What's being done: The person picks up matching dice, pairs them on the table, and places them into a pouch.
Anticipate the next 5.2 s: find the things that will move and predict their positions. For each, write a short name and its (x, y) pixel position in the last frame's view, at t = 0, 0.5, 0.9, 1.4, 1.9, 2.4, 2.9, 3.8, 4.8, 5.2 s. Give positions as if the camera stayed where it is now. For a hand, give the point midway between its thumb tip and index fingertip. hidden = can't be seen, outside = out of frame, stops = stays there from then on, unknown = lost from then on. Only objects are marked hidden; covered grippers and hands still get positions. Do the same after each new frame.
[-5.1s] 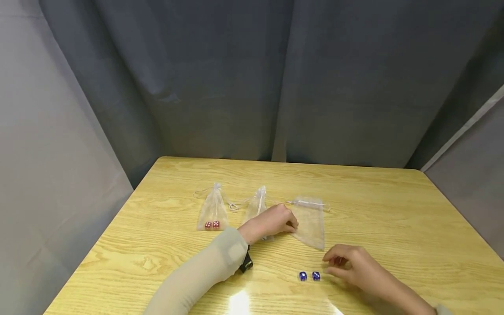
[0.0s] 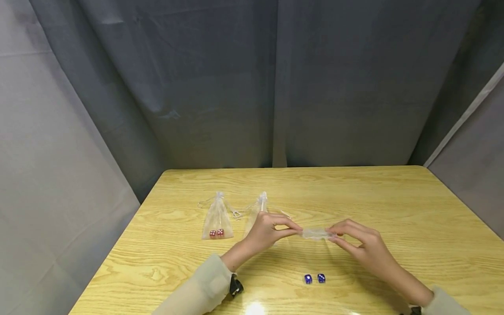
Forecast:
blue die: (321, 278) (321, 278) (321, 278) (321, 278) (321, 278) (320, 277) (320, 275) (325, 243) (307, 243) (299, 235)
left hand: (306, 229) (308, 235) (310, 240) (307, 234) (304, 230) (305, 232) (304, 233) (304, 233) (307, 233) (305, 230)
right hand: (333, 234) (331, 241) (330, 242) (345, 238) (330, 263) (323, 276) (323, 275) (331, 244) (328, 239) (336, 242)

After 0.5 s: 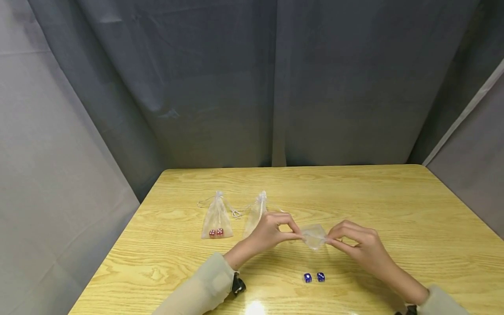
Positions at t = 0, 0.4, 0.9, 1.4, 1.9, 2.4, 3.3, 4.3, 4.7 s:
blue die: (320, 277) (320, 277) (320, 277) (320, 277) (320, 276) (320, 274) (324, 242) (307, 242) (298, 235)
right hand: (330, 240) (329, 241) (344, 237) (330, 262) (323, 275) (322, 274) (330, 243) (327, 238) (335, 241)

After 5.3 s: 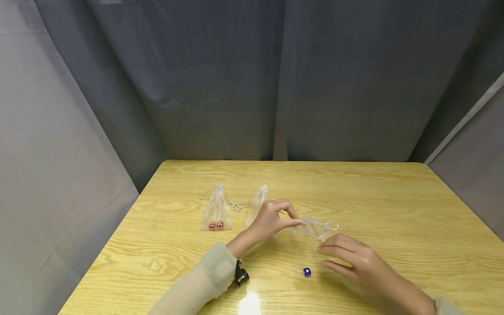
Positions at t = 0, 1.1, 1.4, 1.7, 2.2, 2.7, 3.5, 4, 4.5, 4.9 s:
sheer white drawstring pouch: (312, 228) (312, 230) (312, 230) (310, 231) (309, 232) (310, 233) (317, 238) (314, 238) (307, 238) (305, 237)
blue die: (307, 272) (307, 273) (310, 267) (317, 264) (323, 236) (322, 236) (311, 235) (306, 234) stops
left hand: (306, 221) (305, 222) (304, 223) (302, 223) (303, 225) (306, 226) (310, 230) (305, 228) (298, 221) (290, 232)
right hand: (325, 256) (312, 272) (313, 267) (322, 264) (330, 236) (328, 235) (338, 235) (340, 239) (335, 241) (334, 241)

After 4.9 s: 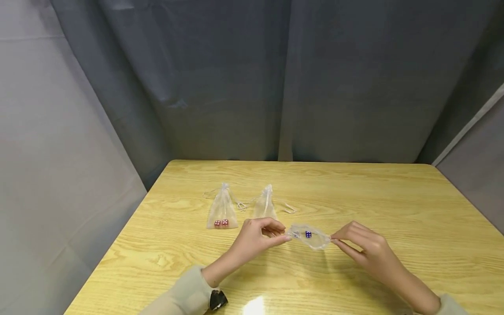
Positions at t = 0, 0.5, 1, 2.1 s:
blue die: (296, 234) (297, 234) (300, 233) (307, 247)
blue die: (308, 234) (308, 235) (312, 236) (318, 250)
left hand: (294, 231) (294, 232) (282, 218) (277, 217)
right hand: (337, 240) (339, 240) (352, 225) (373, 219)

